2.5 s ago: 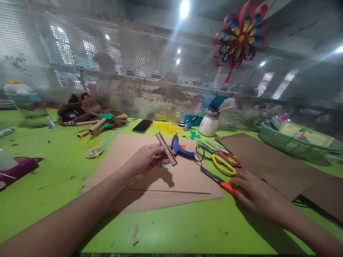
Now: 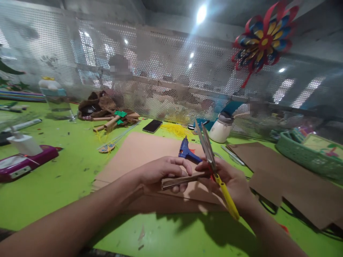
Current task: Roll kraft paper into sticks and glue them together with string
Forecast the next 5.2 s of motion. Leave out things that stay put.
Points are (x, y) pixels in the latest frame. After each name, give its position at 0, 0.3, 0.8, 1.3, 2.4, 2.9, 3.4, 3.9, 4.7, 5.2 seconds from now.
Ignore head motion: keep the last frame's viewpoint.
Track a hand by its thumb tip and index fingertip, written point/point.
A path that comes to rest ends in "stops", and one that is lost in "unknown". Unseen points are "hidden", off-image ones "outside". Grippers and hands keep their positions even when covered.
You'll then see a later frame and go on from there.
folded brown kraft paper: (183, 180) (183, 178) (189, 159) (174, 144) (169, 140) (169, 140) (169, 140) (169, 140) (172, 144) (172, 144)
yellow and red scissors: (215, 173) (222, 174) (222, 169) (216, 174) (211, 186) stops
left hand: (189, 176)/(191, 174) (186, 167)/(193, 172) (194, 166)/(197, 167) (175, 142)/(180, 143) (172, 138)/(176, 141) (173, 137)/(177, 141) (173, 138)/(176, 141) (173, 138)/(176, 141) (176, 141)/(181, 143) (175, 140)/(180, 143)
right hand: (201, 182)/(201, 162) (203, 178)/(206, 159) (203, 170)/(207, 155) (201, 175)/(196, 164) (202, 189)/(196, 183) (203, 188)/(197, 183) (202, 187)/(196, 184) (201, 186)/(197, 186) (200, 189)/(196, 183) (201, 190)/(197, 183)

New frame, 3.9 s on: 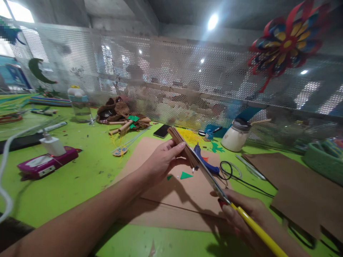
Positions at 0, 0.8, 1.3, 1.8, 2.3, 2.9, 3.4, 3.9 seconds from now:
folded brown kraft paper: (183, 147) (186, 151) (186, 151) (189, 154) (189, 154) (194, 160) (196, 164) (197, 164)
left hand: (187, 145)/(191, 149) (190, 149)/(196, 151) (190, 148)/(194, 151) (193, 152)/(197, 156) (193, 151)/(195, 156) (199, 158)/(201, 161) (201, 162)/(203, 163) (202, 163)/(205, 162)
right hand: (219, 202)/(212, 200) (217, 204)/(211, 195) (218, 206)/(212, 196) (218, 205)/(211, 194) stops

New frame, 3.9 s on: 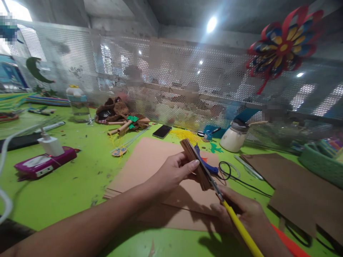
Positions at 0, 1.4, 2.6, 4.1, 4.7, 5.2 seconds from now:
folded brown kraft paper: (196, 164) (199, 170) (196, 169) (200, 156) (179, 137) (177, 139)
yellow and red scissors: (224, 203) (221, 201) (227, 193) (227, 205) stops
left hand: (201, 163)/(204, 162) (204, 168)/(205, 165) (197, 165)/(203, 164) (193, 164)/(194, 167) (179, 145)/(177, 153) (179, 149)/(180, 149)
right hand: (215, 202)/(211, 192) (211, 200)/(208, 191) (218, 192)/(216, 180) (215, 174)/(210, 174) (206, 193)/(204, 197) unknown

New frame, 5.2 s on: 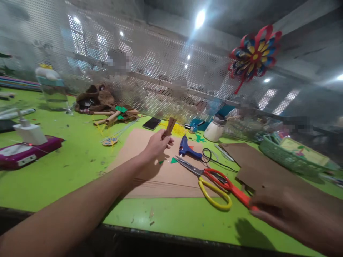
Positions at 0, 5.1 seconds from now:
folded brown kraft paper: (169, 128) (164, 136)
green paper scrap: (174, 161) (165, 165)
left hand: (171, 138)/(171, 137) (164, 144)/(163, 148)

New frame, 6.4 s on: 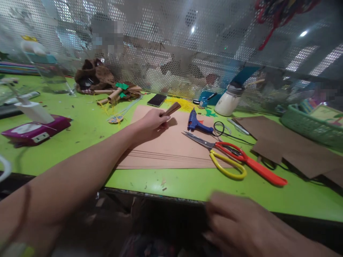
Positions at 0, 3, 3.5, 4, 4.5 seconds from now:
folded brown kraft paper: (170, 111) hidden (187, 126) (185, 135) (186, 128)
yellow and red scissors: (217, 151) (246, 148) (254, 141) stops
right hand: (204, 234)/(195, 223) (256, 158)/(249, 156) (196, 123)/(192, 124) (202, 124)/(198, 130) (209, 128)/(206, 127)

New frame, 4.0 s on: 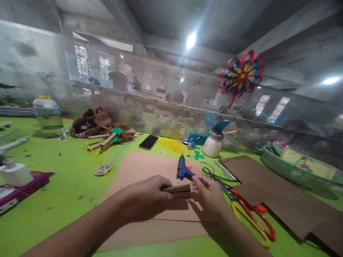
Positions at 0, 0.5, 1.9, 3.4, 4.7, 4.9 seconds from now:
yellow string: hidden hidden hidden (181, 141) (187, 153) (186, 167)
blue hot glue gun: (184, 170) (191, 169) (195, 171) stops
left hand: (172, 202)/(172, 202) (178, 200)/(178, 202) (174, 198)/(176, 198) (170, 194)/(172, 188) (152, 153)/(152, 155) (135, 151)/(134, 153)
right hand: (192, 178)/(189, 182) (201, 176)/(197, 174) (189, 200)/(184, 186) (177, 127)/(178, 127) (228, 158)/(228, 160) (238, 182)/(236, 184)

